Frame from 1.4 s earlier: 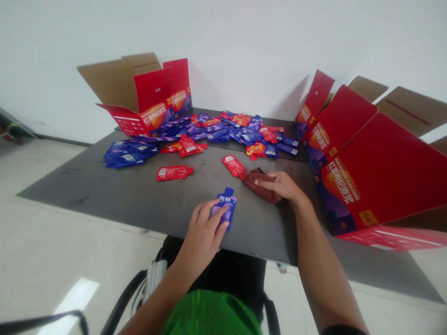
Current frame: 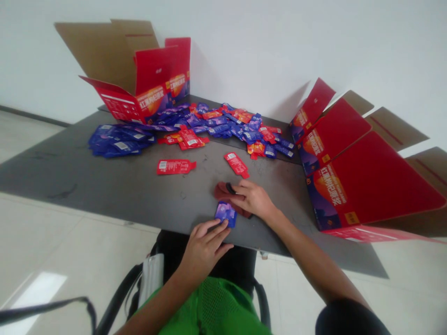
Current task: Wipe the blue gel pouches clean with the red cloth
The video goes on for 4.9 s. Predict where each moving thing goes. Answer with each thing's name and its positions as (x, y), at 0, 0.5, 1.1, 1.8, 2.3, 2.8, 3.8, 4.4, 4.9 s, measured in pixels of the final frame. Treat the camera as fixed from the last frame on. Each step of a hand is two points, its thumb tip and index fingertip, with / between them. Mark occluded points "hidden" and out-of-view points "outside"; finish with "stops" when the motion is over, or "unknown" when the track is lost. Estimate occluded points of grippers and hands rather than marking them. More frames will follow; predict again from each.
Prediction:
dark red cloth: (228, 195) (227, 195) (229, 185) (218, 213) (219, 210) (217, 214) (241, 178) (269, 179) (273, 178)
blue gel pouch: (226, 212) (226, 211) (227, 207) (226, 199) (228, 197) (228, 198) (228, 207) (229, 208) (239, 195)
left hand: (231, 243)/(232, 230) (231, 244)/(232, 230) (231, 243)/(231, 230) (230, 243)/(230, 230) (231, 243)/(230, 230) (230, 243)/(229, 231) (232, 241)/(232, 228) (237, 197)/(231, 184) (252, 197)/(254, 197)
right hand: (230, 198)/(228, 189) (229, 197)/(228, 190) (230, 189)/(231, 182) (221, 213)/(219, 205) (223, 211)/(222, 203) (222, 216)/(219, 207) (243, 176)/(243, 172) (270, 178)/(272, 183) (274, 177)/(274, 180)

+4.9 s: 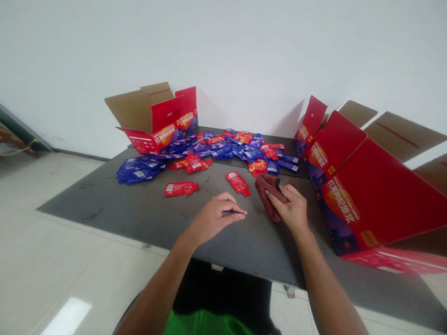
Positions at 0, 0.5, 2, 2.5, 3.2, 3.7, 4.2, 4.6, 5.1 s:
dark red cloth: (269, 195) (262, 199) (222, 221) (221, 223) (230, 201) (225, 200) (225, 198) (222, 207) (220, 218)
blue gel pouch: (231, 213) (229, 227) (227, 234) (226, 234) (229, 227) (228, 226) (230, 226) (229, 228) (228, 233)
left hand: (243, 214)/(246, 215) (234, 271)/(237, 249) (234, 268)/(235, 254) stops
right hand: (268, 193)/(271, 197) (261, 196)/(262, 198) (224, 223)/(222, 214) (222, 225)/(220, 215) (230, 204)/(231, 195) (225, 203)/(225, 193) (224, 201)/(225, 192) (222, 208)/(222, 200) (221, 219)/(220, 210)

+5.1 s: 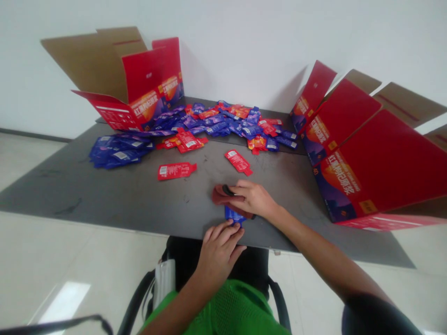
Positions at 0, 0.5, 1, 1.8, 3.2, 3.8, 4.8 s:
dark red cloth: (226, 198) (226, 216) (226, 199) (263, 167) (270, 167) (260, 173) hidden
blue gel pouch: (235, 212) (235, 199) (234, 213) (239, 202) (175, 108) hidden hidden
left hand: (244, 244)/(244, 230) (243, 244)/(244, 232) (244, 244)/(244, 231) (249, 211)/(232, 191) (180, 112)/(175, 106) (176, 116)/(170, 110) (284, 147)/(275, 143)
right hand: (227, 200)/(225, 191) (230, 217)/(226, 209) (231, 204)/(228, 194) (265, 165)/(265, 163) (272, 165)/(268, 163) (260, 172)/(256, 168) unknown

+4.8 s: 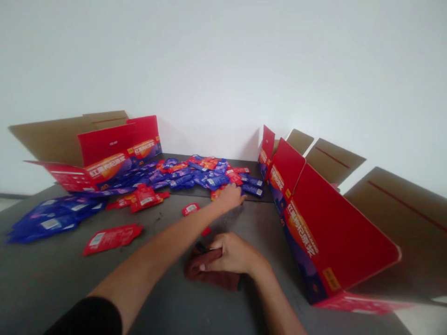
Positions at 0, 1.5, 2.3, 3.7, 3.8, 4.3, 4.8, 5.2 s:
dark red cloth: hidden (230, 240) (196, 252) (191, 257) (170, 284) (160, 296) (156, 309) (181, 264)
blue gel pouch: hidden (188, 297) (178, 303) (176, 301) (169, 317) (172, 303) (186, 277) (175, 306)
left hand: (245, 197)/(238, 193) (178, 287)/(185, 281) outside outside stops

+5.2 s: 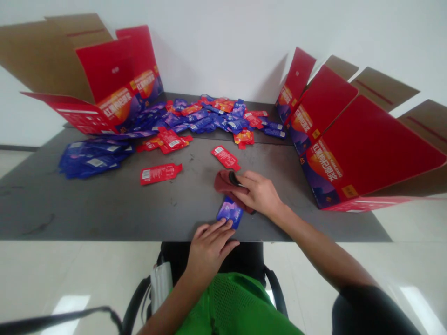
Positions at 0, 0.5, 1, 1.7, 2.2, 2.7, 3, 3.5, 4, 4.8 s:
dark red cloth: (230, 187) (234, 181) (230, 188) (238, 181) (269, 167) (276, 165) (277, 167) (273, 168) (268, 167) (268, 184)
blue gel pouch: (231, 210) (232, 206) (231, 210) (232, 206) (239, 198) (220, 160) (187, 97) hidden hidden hidden
left hand: (237, 239)/(236, 232) (237, 239)/(236, 231) (237, 239)/(236, 232) (238, 240)/(236, 232) (246, 204)/(235, 186) (228, 150)/(220, 153) (187, 100)/(186, 98) (166, 108)/(161, 101) unknown
right hand: (230, 191)/(230, 182) (233, 184)/(233, 176) (230, 190)/(229, 179) (238, 181)/(239, 173) (269, 167)/(271, 163) (276, 165)/(276, 160) (277, 164)/(276, 161) (274, 168)/(272, 164) (272, 169)/(268, 165) (261, 178)/(266, 184)

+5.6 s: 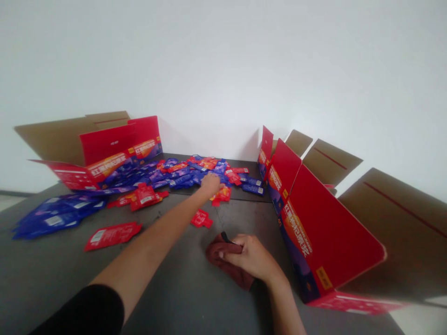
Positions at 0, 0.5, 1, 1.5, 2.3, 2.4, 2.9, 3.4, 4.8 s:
dark red cloth: (228, 259) (228, 258) (238, 240) (238, 239) (198, 269) (195, 265) (176, 287) (155, 325) (172, 300)
blue gel pouch: hidden hidden (208, 281) (185, 303) (181, 305) (182, 305) (176, 317) (193, 278) (174, 318)
left hand: (223, 185)/(219, 180) (221, 173)/(216, 172) (207, 265)/(204, 281) (178, 320)/(181, 279) outside outside stops
right hand: (222, 255)/(232, 260) (222, 255)/(232, 260) (233, 235)/(240, 242) (232, 234)/(242, 240) (193, 272)/(200, 260) (189, 272)/(199, 260) (175, 291)/(184, 272) (162, 315)/(167, 292) (172, 299)/(177, 278)

